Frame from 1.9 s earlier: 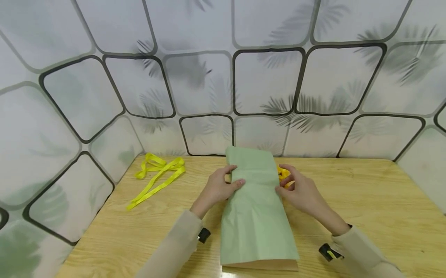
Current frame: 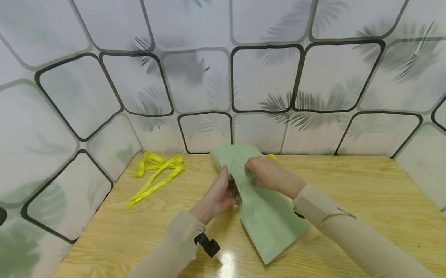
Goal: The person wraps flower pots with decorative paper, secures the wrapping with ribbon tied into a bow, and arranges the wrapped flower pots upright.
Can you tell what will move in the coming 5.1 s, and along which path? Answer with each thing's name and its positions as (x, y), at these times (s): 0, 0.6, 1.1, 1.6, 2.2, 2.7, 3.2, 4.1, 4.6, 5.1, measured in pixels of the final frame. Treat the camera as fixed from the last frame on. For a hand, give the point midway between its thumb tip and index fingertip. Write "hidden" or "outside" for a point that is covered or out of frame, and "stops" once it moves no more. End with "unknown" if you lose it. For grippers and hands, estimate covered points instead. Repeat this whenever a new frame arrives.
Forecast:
green and peach wrapping paper: (259, 197) (259, 191) (259, 187) (259, 184) (256, 184) (255, 181) (257, 180) stops
yellow sunflower pot: (271, 158) (261, 153) (257, 151) (252, 150) (249, 149) (246, 150) (249, 149) (240, 149) (239, 148) (246, 148)
left hand: (233, 169) (229, 183) (232, 187) (236, 192) (247, 204) (252, 202) (208, 173) (206, 179) (208, 175) (205, 175)
right hand: (252, 178) (256, 172) (249, 172) (247, 172) (250, 173) (251, 173) (249, 178) (235, 183) (232, 183) (228, 182)

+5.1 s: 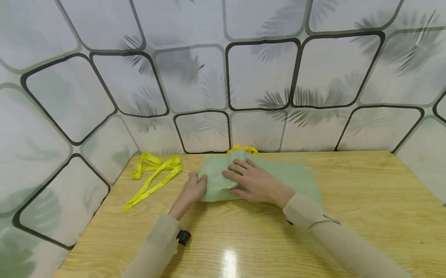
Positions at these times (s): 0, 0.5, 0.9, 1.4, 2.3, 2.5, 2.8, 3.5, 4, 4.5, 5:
left hand: (203, 175) (203, 173) (205, 172) (205, 171) (211, 163) (209, 169) (204, 180) (216, 185) (222, 182) (224, 185) (228, 182)
right hand: (226, 182) (227, 184) (230, 185) (229, 185) (229, 184) (230, 183) (231, 182) (231, 179) (234, 179) (236, 182) (234, 183)

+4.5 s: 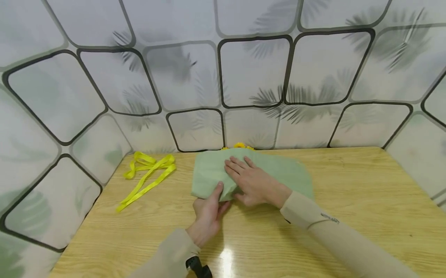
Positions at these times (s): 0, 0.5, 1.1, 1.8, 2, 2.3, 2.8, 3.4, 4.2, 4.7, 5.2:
green and peach wrapping paper: (251, 176) (252, 176) (253, 175) (263, 176) (263, 176) (261, 177) stops
left hand: (218, 183) (222, 180) (219, 180) (227, 168) (231, 168) (232, 167) (236, 168) (246, 178) (249, 178) (245, 181) (245, 181)
right hand: (230, 180) (228, 181) (231, 177) (233, 178) (234, 178) (237, 177) (245, 175) (248, 165) (252, 165) (247, 163) (254, 159)

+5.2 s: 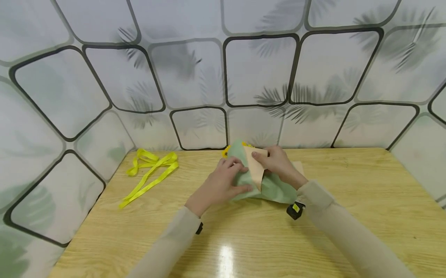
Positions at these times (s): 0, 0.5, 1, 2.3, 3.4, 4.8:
green and peach wrapping paper: (261, 178) (262, 177) (262, 175) (269, 176) (267, 174) (259, 169)
left hand: (248, 180) (245, 180) (245, 178) (255, 178) (256, 177) (249, 171)
right hand: (257, 159) (260, 148) (249, 177) (298, 177) (293, 167) (276, 141)

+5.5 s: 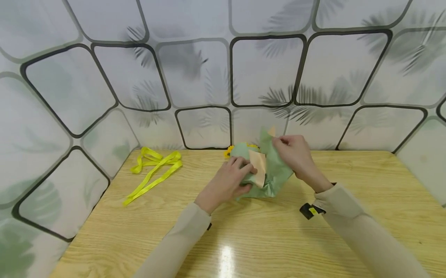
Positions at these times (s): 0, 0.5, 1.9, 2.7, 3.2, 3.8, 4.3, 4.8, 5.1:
green and peach wrapping paper: (262, 170) (251, 170) (250, 171) (251, 172) (249, 172) stops
yellow sunflower pot: (240, 149) (232, 151) (231, 150) (258, 146) stops
left hand: (254, 179) (251, 173) (239, 161) (241, 160) (236, 164) (234, 170) (238, 181) (238, 186) (239, 185)
right hand: (275, 146) (252, 146) (249, 152) (256, 173) (251, 173) stops

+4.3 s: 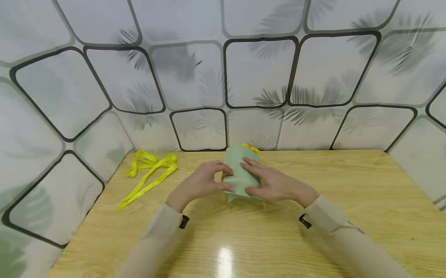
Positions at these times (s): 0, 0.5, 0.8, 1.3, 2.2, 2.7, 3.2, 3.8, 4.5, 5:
left hand: (234, 182) (234, 187) (235, 186) (233, 186) (234, 178) (229, 168) (231, 173) (233, 169) (239, 190) (240, 190)
right hand: (244, 176) (246, 176) (245, 176) (244, 177) (247, 176) (246, 176) (248, 175) (248, 181) (251, 184) (250, 187)

